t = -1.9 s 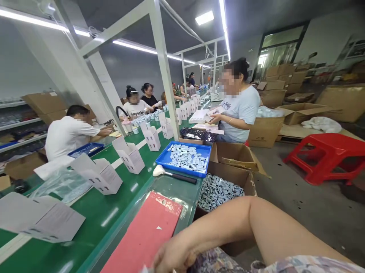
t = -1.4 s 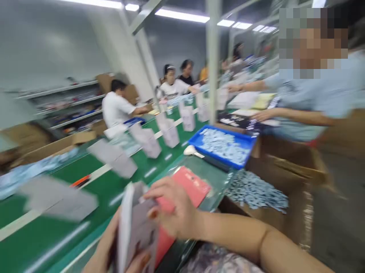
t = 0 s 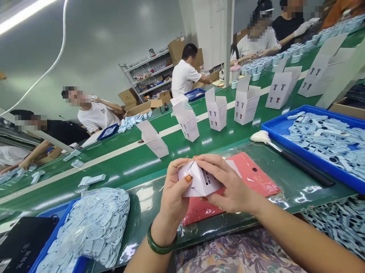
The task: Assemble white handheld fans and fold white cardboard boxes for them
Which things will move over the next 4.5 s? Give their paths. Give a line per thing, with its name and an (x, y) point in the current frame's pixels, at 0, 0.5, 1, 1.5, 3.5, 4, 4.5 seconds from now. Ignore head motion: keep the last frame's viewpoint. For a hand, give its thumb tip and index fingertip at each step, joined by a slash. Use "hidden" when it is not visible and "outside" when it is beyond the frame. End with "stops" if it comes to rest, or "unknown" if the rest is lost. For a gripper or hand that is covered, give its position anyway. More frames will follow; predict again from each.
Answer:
white cardboard fan box: (202, 178) (198, 181) (183, 178) (149, 171) (175, 131) stops
left hand: (190, 177)/(186, 169) (190, 174)/(186, 152) (203, 199)/(177, 164) (141, 189)/(146, 180) unknown
right hand: (201, 193)/(196, 163) (205, 192)/(199, 165) (198, 181)/(185, 151) (152, 182)/(160, 169) (224, 176)/(237, 159) (207, 157)/(201, 152) (237, 141)/(231, 137)

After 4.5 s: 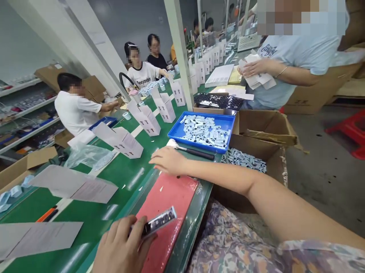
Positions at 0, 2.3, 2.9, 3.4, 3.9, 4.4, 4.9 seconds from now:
white handheld fan: (154, 225) (163, 226) (105, 265) (52, 243) (46, 238) hidden hidden
right hand: (156, 165)/(151, 163) (172, 233)/(164, 220) (182, 214)/(170, 205) (184, 194)/(175, 193) (194, 122)/(195, 119) (187, 129)/(185, 129) (186, 131)/(184, 130)

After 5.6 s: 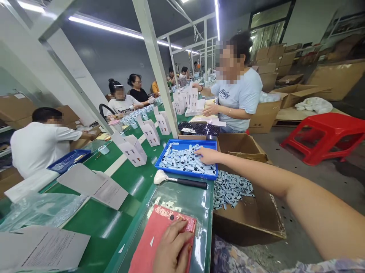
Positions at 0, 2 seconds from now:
right hand: (198, 159)/(193, 156) (106, 251)/(106, 247)

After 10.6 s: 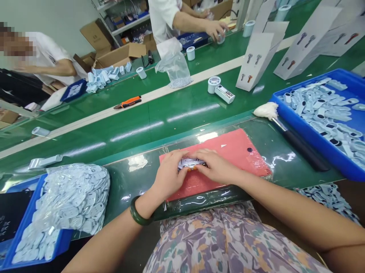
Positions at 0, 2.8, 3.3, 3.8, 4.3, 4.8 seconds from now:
white handheld fan: (186, 164) (183, 93) stops
white handheld fan: hidden hidden (191, 157) (195, 159) (202, 159) (194, 160)
pale blue fan handle cover: hidden hidden (258, 112) (228, 144) (228, 146) (203, 158)
right hand: (195, 166)/(186, 161) (294, 95)/(301, 91) (261, 117)/(250, 114) (225, 149)/(225, 143) (228, 148)/(227, 144) (205, 160)/(203, 160)

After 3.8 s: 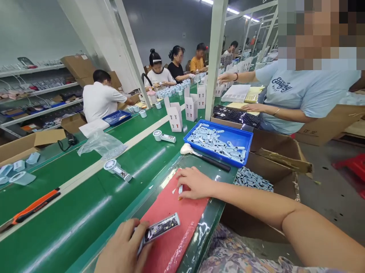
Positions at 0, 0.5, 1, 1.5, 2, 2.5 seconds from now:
white handheld fan: (157, 230) (166, 222) (157, 232) (169, 240) (169, 234) (162, 227)
pale blue fan handle cover: (181, 189) (182, 191) (164, 221) (173, 233) (172, 228) (166, 224)
left hand: (149, 234)/(151, 225) (160, 233)/(158, 224) (161, 227)/(163, 225) (167, 246)/(170, 233) (167, 246)/(170, 231) (143, 232)/(151, 228)
right hand: (181, 195)/(179, 189) (182, 193)/(180, 189) (167, 222)/(166, 223) (175, 237)/(162, 234) (174, 234)/(163, 229) (179, 200)/(169, 196)

